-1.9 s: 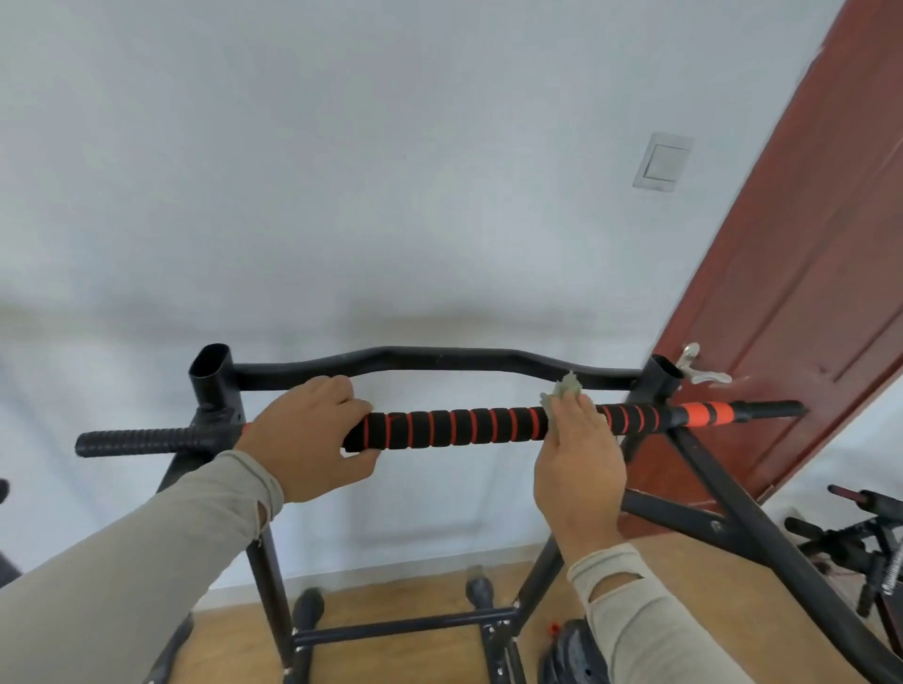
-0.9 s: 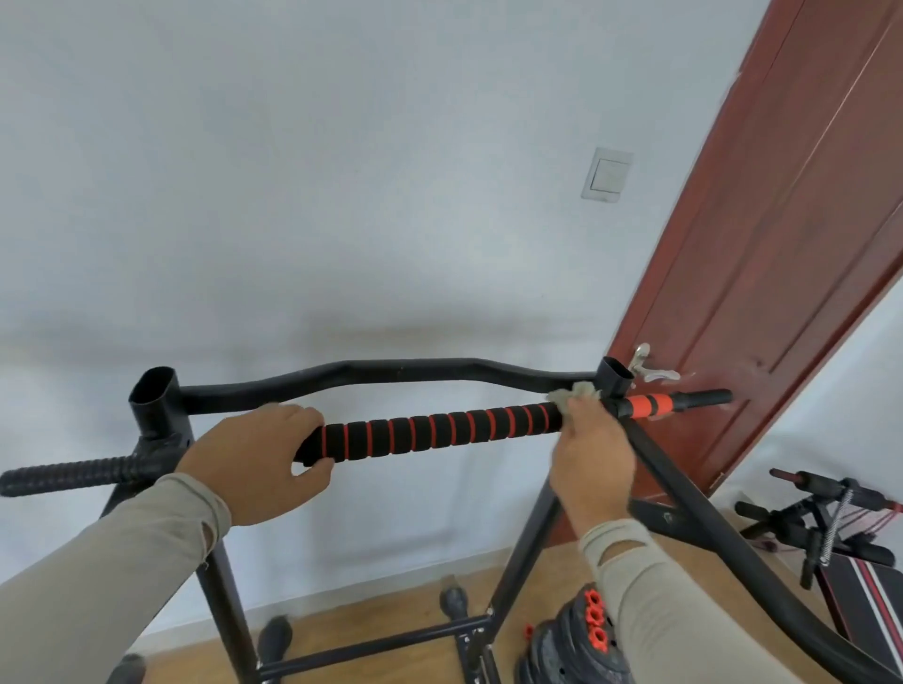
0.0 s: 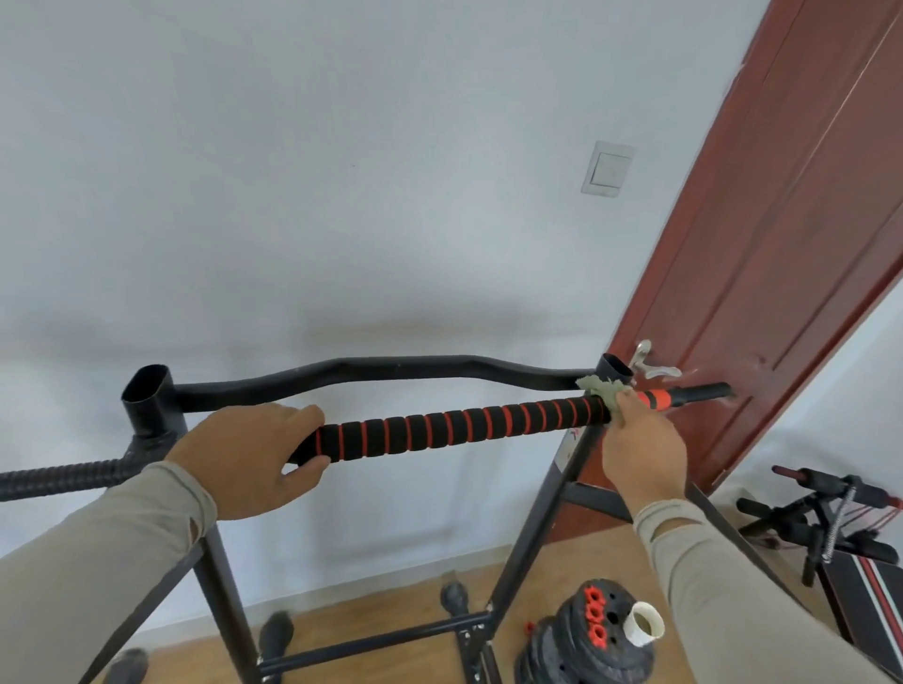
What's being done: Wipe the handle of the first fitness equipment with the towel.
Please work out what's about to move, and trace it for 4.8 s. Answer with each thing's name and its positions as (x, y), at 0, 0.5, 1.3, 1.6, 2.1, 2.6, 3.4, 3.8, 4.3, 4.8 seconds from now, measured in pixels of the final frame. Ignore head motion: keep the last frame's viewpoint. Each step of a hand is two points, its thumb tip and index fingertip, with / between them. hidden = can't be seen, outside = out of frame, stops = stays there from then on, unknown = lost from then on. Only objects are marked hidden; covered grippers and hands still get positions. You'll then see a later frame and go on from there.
small green towel: (605, 394) (349, 409) (331, 411) (352, 414) (278, 445) (106, 398) (61, 461) (148, 457) (57, 485) (0, 490)
left hand: (327, 457)/(311, 442) (328, 472)/(324, 421) (325, 465)/(307, 441) (209, 460)/(231, 403) outside (9, 452)/(15, 412) (18, 488)/(12, 466) (15, 484)/(12, 466) (13, 492)/(7, 469) outside/(15, 464)
right hand: (625, 416)/(611, 405) (366, 447)/(349, 420) (317, 461)/(308, 436) (368, 405)/(340, 397) (304, 412)/(283, 424) (126, 376)/(134, 348) (47, 447)/(80, 465) (150, 442)/(162, 453) (49, 468)/(76, 473) outside/(20, 471)

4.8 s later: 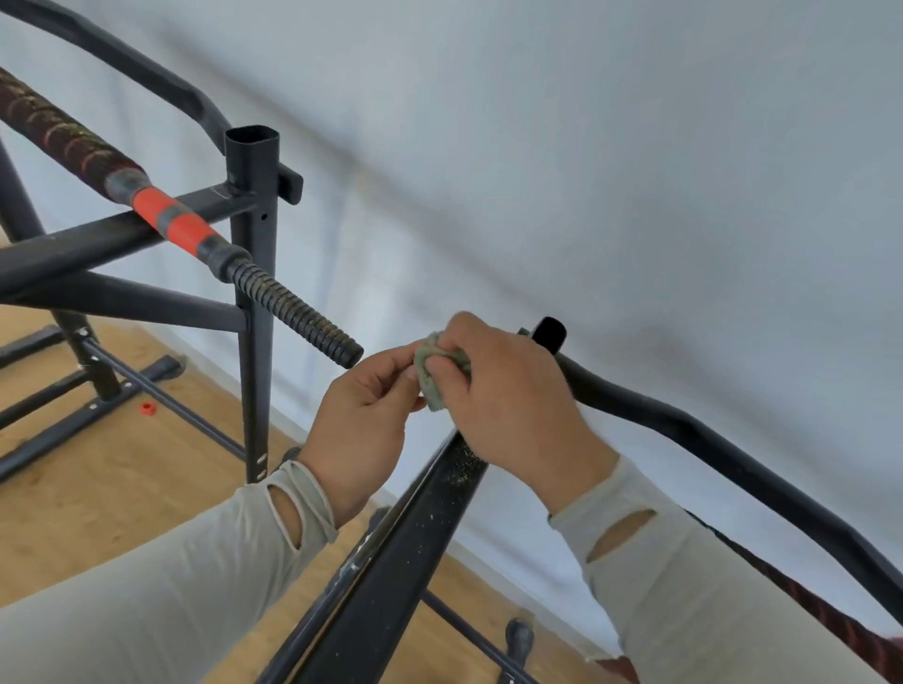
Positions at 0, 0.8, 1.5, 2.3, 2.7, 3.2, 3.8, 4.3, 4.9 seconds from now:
small green towel: (436, 369) (458, 386) (486, 411) (501, 417) (449, 370) (508, 413) (452, 374) (526, 422) (669, 596)
left hand: (418, 369)/(439, 345) (425, 334)/(433, 372) (430, 346)/(438, 363) (428, 357)/(445, 358) (433, 341)/(449, 363) (418, 359)/(433, 358) (431, 355)/(448, 367) (436, 376)/(446, 360) (524, 515)/(499, 437)
right hand: (438, 354)/(455, 363) (458, 388)/(471, 385) (481, 405)/(507, 408) (494, 417)/(519, 412) (442, 377)/(459, 378) (507, 422)/(531, 413) (448, 396)/(465, 383) (550, 429)/(560, 427) (687, 582)/(691, 596)

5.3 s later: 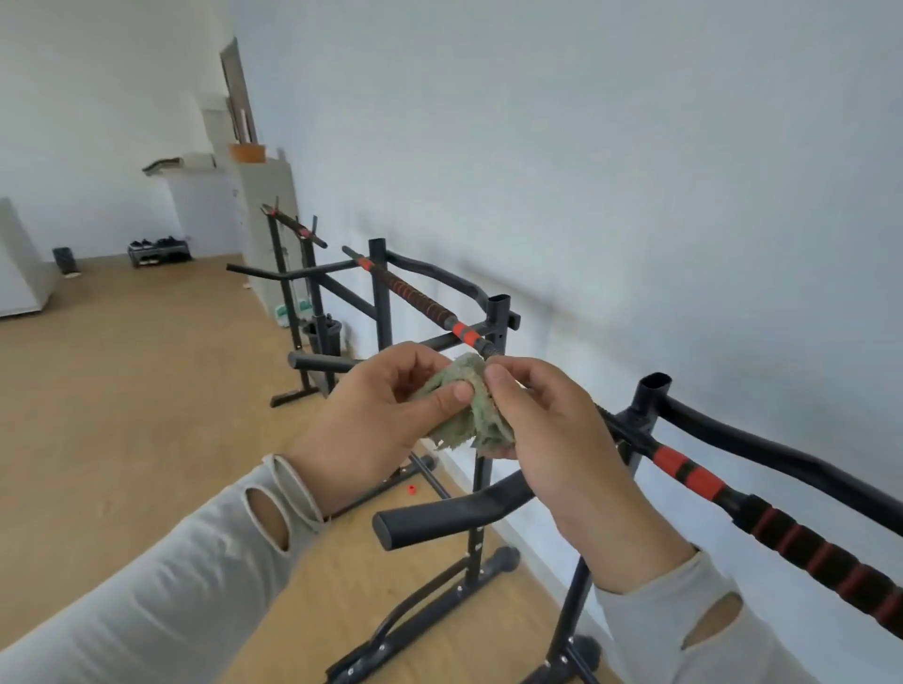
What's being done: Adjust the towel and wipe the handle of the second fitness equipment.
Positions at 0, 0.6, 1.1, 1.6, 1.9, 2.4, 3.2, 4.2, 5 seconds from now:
small green towel: (467, 405) (154, 522) outside outside outside outside outside outside (144, 318)
left hand: (471, 391)/(461, 383) (111, 506)/(128, 450) outside outside outside outside outside outside (155, 298)/(163, 308)
right hand: (491, 361)/(479, 365) (212, 437)/(186, 455) outside outside outside (27, 432)/(17, 457) outside outside (160, 296)/(181, 298)

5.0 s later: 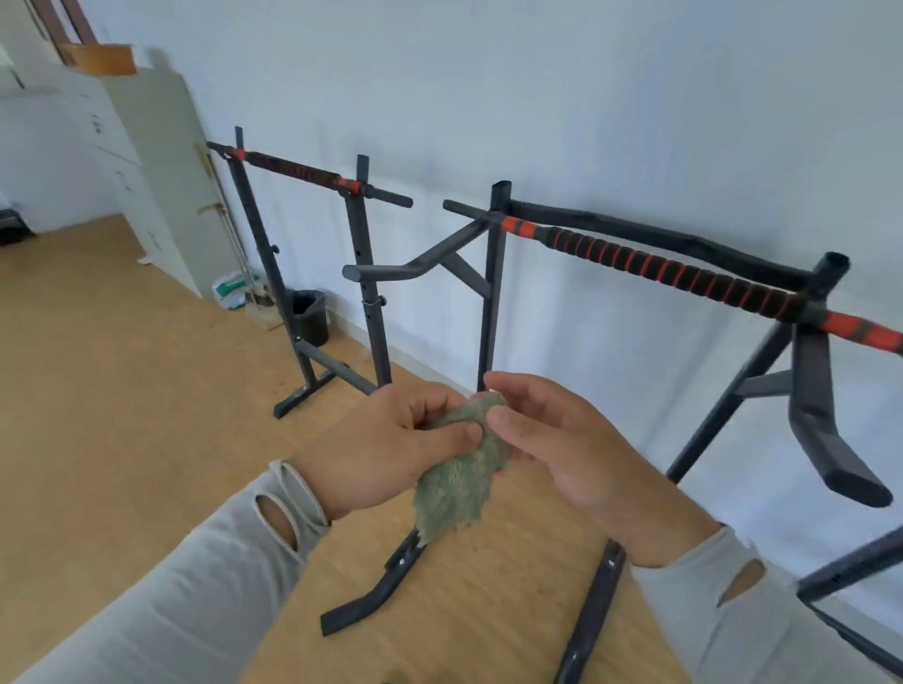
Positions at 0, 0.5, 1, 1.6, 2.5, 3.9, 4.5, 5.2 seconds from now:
small green towel: (460, 470) (509, 327) (627, 308) (836, 304) outside outside outside outside
left hand: (486, 422)/(479, 431) (496, 307)/(501, 313) (634, 275)/(624, 275) (844, 275)/(841, 268) (843, 321)/(823, 320) (848, 321)/(834, 316) stops
right hand: (490, 413)/(478, 392) (544, 334)/(541, 342) (658, 294)/(657, 298) (895, 271)/(851, 291) outside outside outside outside

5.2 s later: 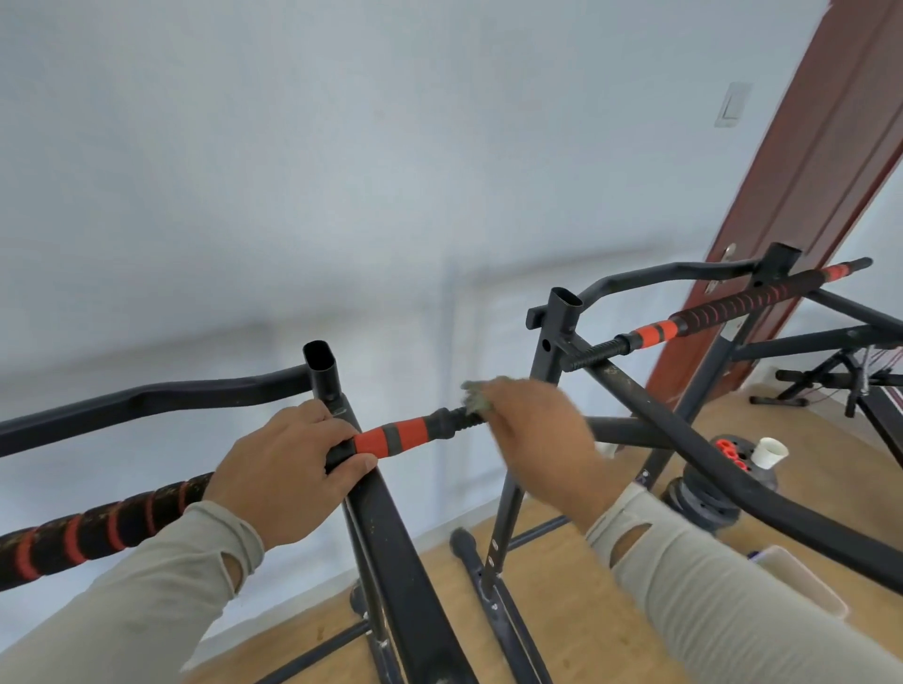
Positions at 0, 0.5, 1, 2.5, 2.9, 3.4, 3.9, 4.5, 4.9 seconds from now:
small green towel: (478, 398) (456, 401) (452, 397) (468, 425) (481, 391) (555, 428) (554, 413) (381, 377) (260, 447)
left hand: (374, 450)/(360, 441) (373, 443)/(344, 444) (361, 425)/(344, 439) (370, 450)/(343, 450) (369, 453)/(345, 448) (370, 457)/(347, 451) (369, 452)/(346, 451) (213, 479)/(200, 406) (12, 592)/(12, 503)
right hand: (491, 409)/(473, 406) (466, 424)/(451, 415) (465, 430)/(449, 411) (448, 402)/(468, 418) (480, 377)/(495, 394) (557, 423)/(556, 441) (573, 394)/(566, 397) (394, 342)/(375, 348) (265, 451)/(258, 453)

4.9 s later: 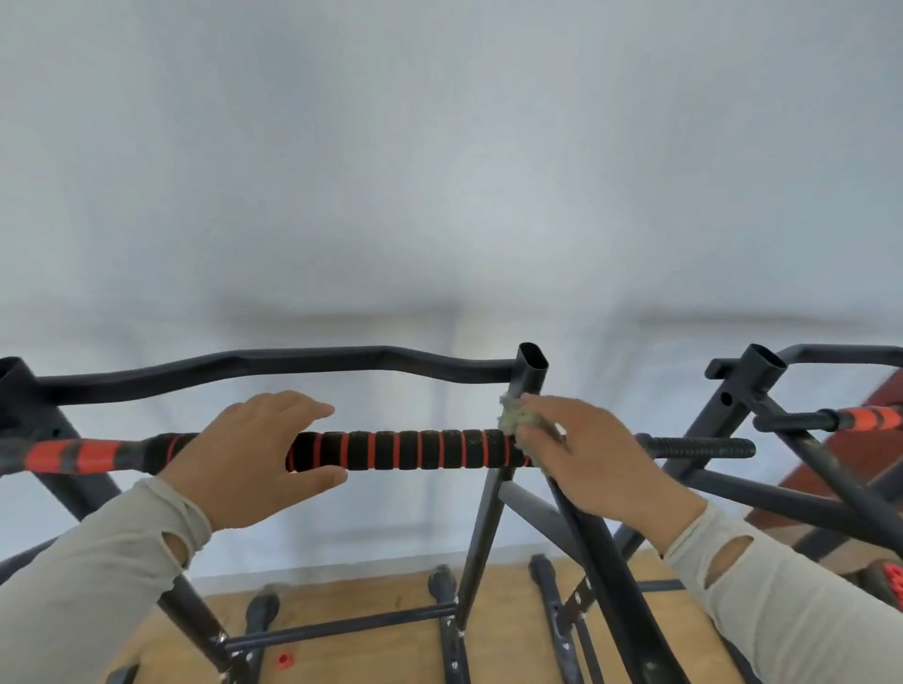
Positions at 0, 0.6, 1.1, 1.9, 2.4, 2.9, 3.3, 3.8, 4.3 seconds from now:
small green towel: (518, 419) (508, 443) (393, 442) (491, 429) (402, 441) (352, 434) (490, 429) (334, 450) (279, 443)
left hand: (348, 469)/(338, 409) (325, 467)/(302, 445) (326, 466)/(302, 446) (326, 467)/(302, 446) (325, 466)/(301, 446) (326, 466)/(300, 447) (326, 465)/(301, 446) (237, 473)/(250, 393) (154, 479)/(116, 470)
right hand: (523, 423)/(514, 423) (528, 447)/(517, 449) (418, 465)/(399, 438) (529, 448)/(510, 447) (421, 468)/(399, 457) (364, 451)/(353, 455) (519, 451)/(504, 449) (344, 463)/(336, 429) (305, 470)/(296, 448)

